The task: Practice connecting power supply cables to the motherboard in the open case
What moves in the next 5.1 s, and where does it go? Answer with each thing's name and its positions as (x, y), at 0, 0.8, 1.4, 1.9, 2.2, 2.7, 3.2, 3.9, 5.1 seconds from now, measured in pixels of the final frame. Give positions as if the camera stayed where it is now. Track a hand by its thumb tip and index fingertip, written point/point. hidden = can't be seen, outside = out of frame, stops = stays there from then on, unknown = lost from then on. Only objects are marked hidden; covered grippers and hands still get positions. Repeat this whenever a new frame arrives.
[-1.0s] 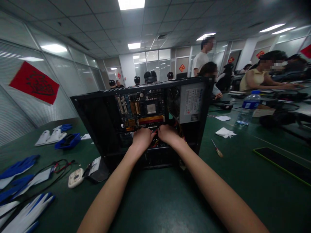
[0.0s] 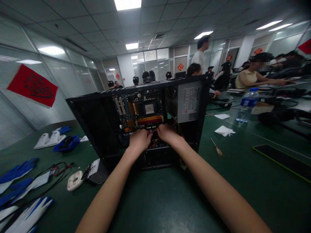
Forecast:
black 24-pin power connector with coloured wires: (153, 131) (151, 130) (150, 130) (150, 129) (149, 129) (150, 132) (155, 140) (139, 125) (142, 116)
open black computer case: (145, 124) (140, 126) stops
left hand: (152, 134)/(148, 138) (149, 134)/(148, 134) (147, 135)/(149, 134) (146, 135)/(148, 132) (146, 135)/(148, 133) (147, 137)/(151, 137) (150, 134)/(149, 139) (141, 118)/(143, 121) (146, 123)/(146, 130)
right hand: (158, 129)/(159, 132) (151, 131)/(153, 135) (149, 130)/(151, 134) (149, 132)/(149, 136) (149, 132)/(149, 135) (150, 134)/(151, 138) (161, 146)/(162, 146) (151, 116)/(154, 127) (143, 122)/(149, 136)

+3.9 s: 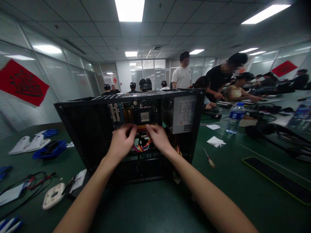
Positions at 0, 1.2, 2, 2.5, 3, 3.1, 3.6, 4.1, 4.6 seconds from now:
black 24-pin power connector with coloured wires: (133, 134) (137, 127) (146, 120) (145, 121) (144, 122) stops
left hand: (136, 127)/(138, 130) (141, 135)/(141, 142) (142, 131)/(145, 136) (142, 133)/(143, 146) (144, 140)/(141, 149) (142, 139)/(139, 150) (140, 139)/(140, 147) stops
right hand: (146, 125)/(148, 136) (138, 134)/(143, 149) (147, 123)/(147, 136) (145, 126)/(147, 138) (143, 128)/(149, 139) (143, 128)/(149, 139) (142, 130)/(143, 137) (143, 128)/(146, 137) (143, 127)/(147, 137)

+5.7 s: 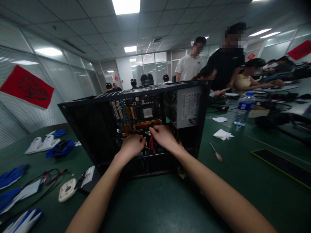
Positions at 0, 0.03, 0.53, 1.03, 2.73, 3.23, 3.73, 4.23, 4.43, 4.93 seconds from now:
open black computer case: (140, 129) (140, 129) (140, 129) (141, 129) (133, 135) stops
right hand: (150, 129)/(153, 137) (150, 130)/(153, 138) (150, 132)/(152, 140) (150, 133)/(152, 140) (151, 137)/(148, 139) stops

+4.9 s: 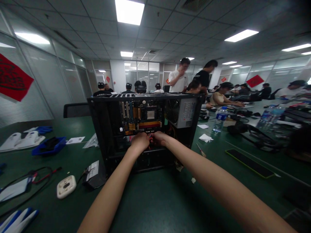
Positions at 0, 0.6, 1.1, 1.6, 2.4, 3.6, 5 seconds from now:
black 24-pin power connector with coloured wires: (150, 135) (150, 132) (150, 133) (155, 141) (143, 127) (139, 128) (160, 117)
open black computer case: (146, 131) (148, 128) (150, 126) (147, 127) stops
left hand: (148, 136)/(147, 140) (149, 136)/(149, 137) (152, 138)/(152, 140) (154, 137)/(153, 142) (146, 118)/(147, 128) (136, 110)/(142, 126) (156, 118)/(155, 113)
right hand: (151, 135)/(150, 136) (149, 130)/(153, 139) (150, 130)/(151, 140) (157, 148)/(159, 147) (160, 118)/(160, 129) (139, 144)/(143, 141) (160, 120)/(158, 127)

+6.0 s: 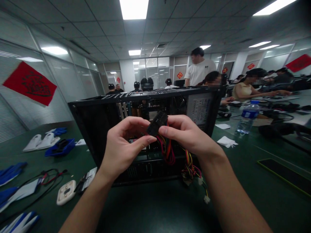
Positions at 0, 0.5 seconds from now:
black 24-pin power connector with coloured wires: (157, 124) (154, 115)
left hand: (158, 139)/(147, 125) (148, 127)/(145, 117)
right hand: (158, 130)/(154, 136) (152, 121)/(150, 127)

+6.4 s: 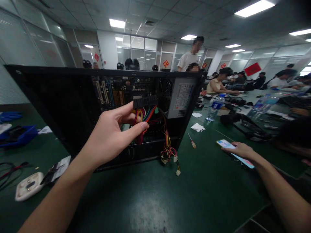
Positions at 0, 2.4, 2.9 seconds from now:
right hand: (223, 145)/(230, 144) (253, 158)/(270, 168) unknown

